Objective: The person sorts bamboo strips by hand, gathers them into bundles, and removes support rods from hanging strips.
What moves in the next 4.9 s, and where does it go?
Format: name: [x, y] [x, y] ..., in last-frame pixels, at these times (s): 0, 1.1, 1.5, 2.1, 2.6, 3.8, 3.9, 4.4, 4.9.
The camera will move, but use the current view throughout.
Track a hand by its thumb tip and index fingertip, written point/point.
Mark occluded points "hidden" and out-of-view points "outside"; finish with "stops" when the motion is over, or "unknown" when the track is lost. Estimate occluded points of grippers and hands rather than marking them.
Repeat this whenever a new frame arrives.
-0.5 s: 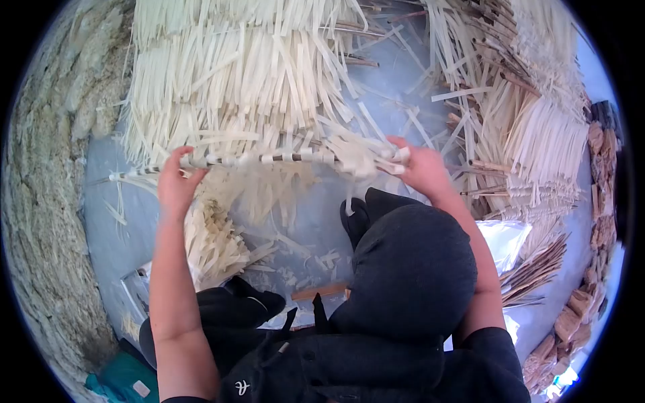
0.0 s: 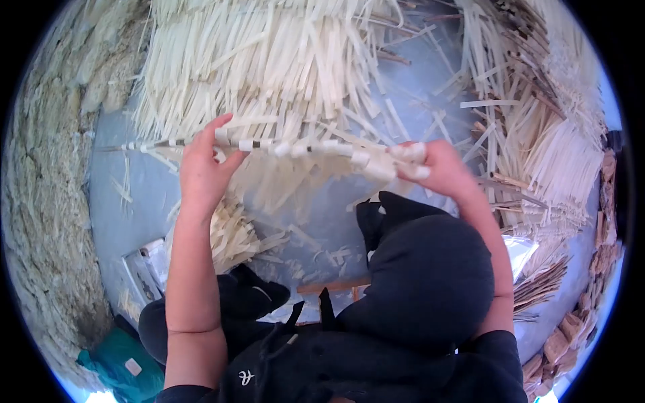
long thin brown support rod: [270, 146] [236, 149] [236, 140] [243, 136] [271, 132] [328, 136] [364, 151] [386, 166] [473, 194]
bunch of pale bamboo strips: [297, 166] [281, 168] [275, 160] [261, 165] [280, 157] [269, 134] [262, 137] [263, 145] [265, 139]
left hand: [244, 155]/[229, 115] [126, 160]/[138, 153] [167, 139]/[187, 125] [125, 102]/[146, 97] [215, 111]/[210, 121] [321, 141]/[325, 138] [305, 139]/[309, 135] [308, 146]/[311, 138] [323, 155]/[326, 128]
right hand: [391, 169]/[392, 160] [402, 166]/[414, 162] [376, 154]/[390, 148] [351, 160]/[366, 177] [346, 149]/[348, 153] [411, 175]/[410, 168] [444, 187]/[442, 179] [418, 183]/[425, 182] [550, 265]/[550, 261]

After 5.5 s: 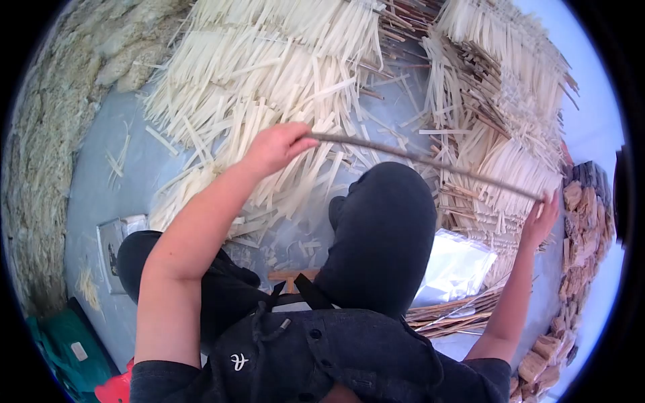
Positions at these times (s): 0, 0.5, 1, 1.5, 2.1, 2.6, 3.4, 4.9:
long thin brown support rod: [423, 160] [539, 204] [523, 282] [468, 316] [480, 316] [466, 318] [466, 318] hidden
bunch of pale bamboo strips: [277, 161] [277, 161] [277, 161] [277, 161] [277, 161] [277, 161] [277, 161] [294, 132]
left hand: [317, 144]/[308, 139] [464, 248]/[462, 240] [380, 157]/[389, 145] [247, 156]/[253, 144] [227, 181]/[231, 168] [209, 180]/[217, 168] [210, 190]/[215, 184] [290, 148]/[280, 126]
right hand: [542, 202]/[549, 192] [496, 223]/[492, 207] [467, 300]/[465, 299] [429, 321]/[430, 324] [444, 322]/[437, 322] [433, 322]/[431, 321] [373, 210]/[373, 205] [311, 153]/[314, 152]

